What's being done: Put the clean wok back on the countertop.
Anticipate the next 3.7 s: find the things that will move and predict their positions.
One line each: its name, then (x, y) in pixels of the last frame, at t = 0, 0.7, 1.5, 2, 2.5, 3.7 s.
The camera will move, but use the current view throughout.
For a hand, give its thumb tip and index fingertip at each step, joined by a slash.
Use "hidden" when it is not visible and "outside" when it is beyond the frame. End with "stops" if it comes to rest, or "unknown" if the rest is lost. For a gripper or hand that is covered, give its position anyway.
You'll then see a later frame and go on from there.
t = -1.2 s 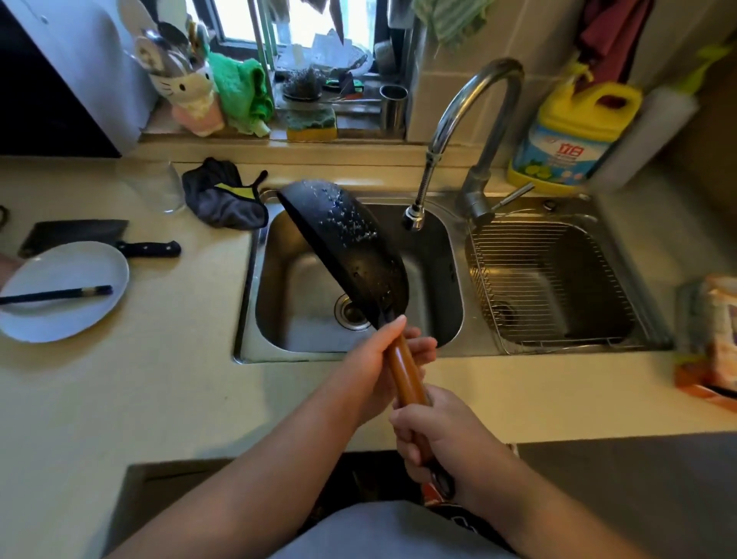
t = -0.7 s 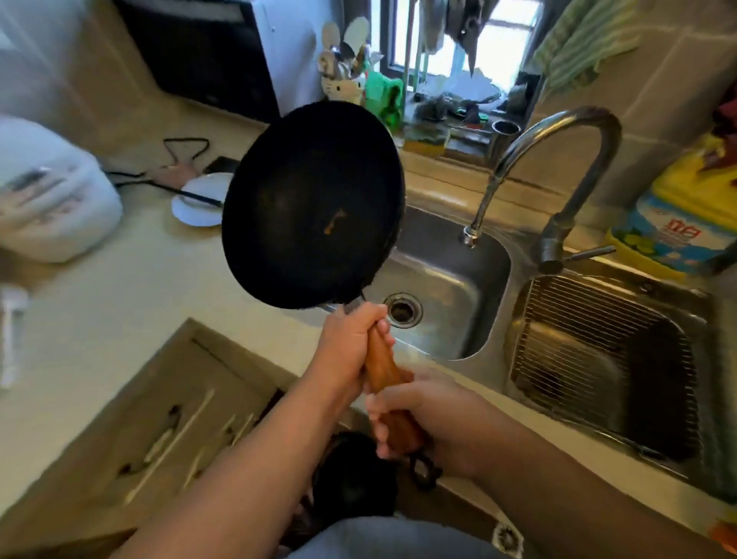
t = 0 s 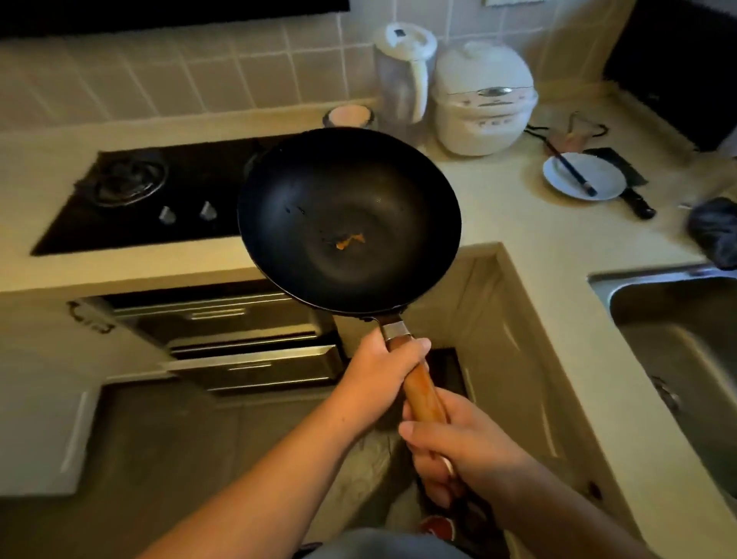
black wok with wooden handle: (350, 228) outside outside outside outside outside
left hand: (426, 338)/(426, 351) (66, 435)/(76, 423) outside outside outside outside
right hand: (395, 432)/(400, 422) outside outside outside outside outside

